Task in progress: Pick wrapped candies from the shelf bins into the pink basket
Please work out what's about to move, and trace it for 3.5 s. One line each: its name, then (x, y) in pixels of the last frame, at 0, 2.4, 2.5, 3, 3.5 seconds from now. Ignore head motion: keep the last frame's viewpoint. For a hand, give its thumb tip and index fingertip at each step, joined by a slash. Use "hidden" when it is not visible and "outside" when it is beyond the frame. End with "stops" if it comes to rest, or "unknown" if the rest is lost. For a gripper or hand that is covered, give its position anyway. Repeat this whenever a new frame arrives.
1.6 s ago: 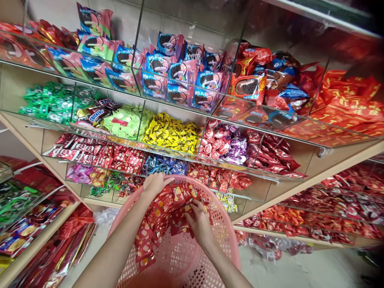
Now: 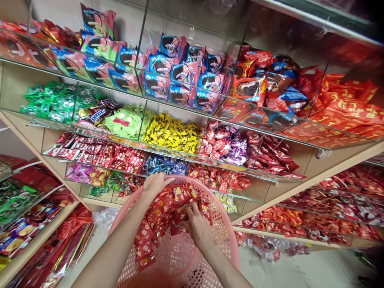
right hand: (187, 221)/(185, 212) (202, 178)/(207, 182) (203, 182)/(206, 183) (218, 178)/(220, 180) (202, 206)/(206, 207)

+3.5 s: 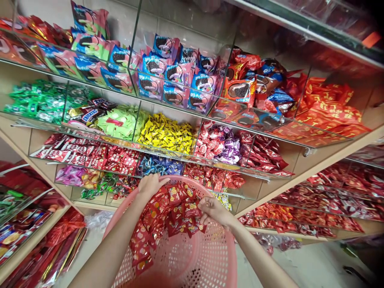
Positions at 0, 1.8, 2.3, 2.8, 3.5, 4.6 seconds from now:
pink plastic basket: (172, 244) (171, 242) (170, 247) (153, 246) (164, 254) (158, 251)
left hand: (169, 179)/(159, 179) (169, 179)/(159, 179) (165, 181)/(155, 183) (136, 185)/(126, 191) (112, 221)/(102, 237) (135, 189)/(126, 198)
right hand: (197, 205)/(201, 207) (228, 233)/(233, 223) (216, 268)/(209, 247) unknown

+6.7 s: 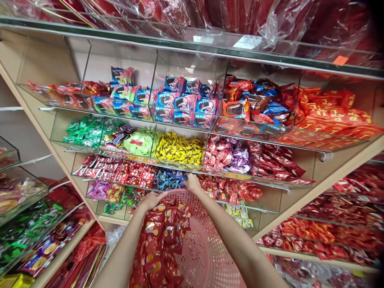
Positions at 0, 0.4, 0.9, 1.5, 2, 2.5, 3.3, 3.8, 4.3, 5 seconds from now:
pink plastic basket: (185, 252) (185, 255) (185, 259) (184, 259) (184, 260) (185, 262) (188, 253) (185, 252) (186, 254) (186, 258)
blue wrapped candy: (185, 184) (188, 203) (193, 224) (192, 227) (193, 228) (190, 229) (191, 226) stops
right hand: (184, 182)/(184, 175) (189, 206)/(182, 195) (197, 228)/(193, 220) (195, 230)/(192, 222) (195, 235)/(195, 221) (192, 241)/(191, 225) (184, 186)/(187, 184) (180, 182)/(187, 180) unknown

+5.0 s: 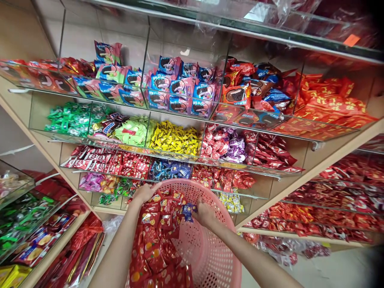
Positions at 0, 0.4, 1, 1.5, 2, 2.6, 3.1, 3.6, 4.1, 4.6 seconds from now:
blue wrapped candy: hidden hidden hidden (184, 174) (189, 209) (191, 209) (191, 209) hidden hidden hidden
blue wrapped candy: hidden hidden hidden hidden hidden hidden (175, 170) (184, 209) (185, 231) (183, 229)
right hand: (196, 213)/(197, 205) (192, 208)/(194, 204) (184, 172)/(182, 166) (185, 178)/(187, 172) (192, 209)/(196, 203) (182, 181)/(184, 180) (176, 171)/(179, 174) (187, 214)/(190, 218) (191, 238)/(190, 240) (183, 232)/(183, 241)

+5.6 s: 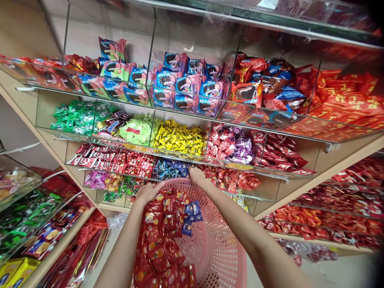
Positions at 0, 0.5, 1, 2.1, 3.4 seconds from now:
blue wrapped candy: hidden (192, 175) (188, 214) (187, 217) hidden
blue wrapped candy: hidden hidden hidden (176, 165) (164, 198)
left hand: (163, 184)/(155, 191) (163, 184)/(155, 191) (163, 184)/(156, 192) (163, 183)/(157, 193) (160, 191)/(162, 193)

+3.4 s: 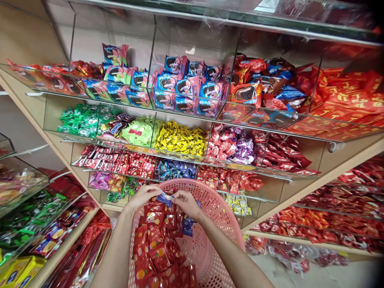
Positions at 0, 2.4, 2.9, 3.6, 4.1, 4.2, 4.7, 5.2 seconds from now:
blue wrapped candy: (165, 198) (189, 214) (189, 214) hidden hidden hidden hidden hidden
blue wrapped candy: hidden hidden (189, 184) (200, 228) stops
right hand: (171, 199)/(174, 201) (185, 168)/(186, 169) (197, 182)/(194, 185) (203, 220)/(204, 221) (195, 195)/(199, 200) (192, 183)/(194, 186) (188, 175)/(187, 171) (187, 174)/(186, 171)

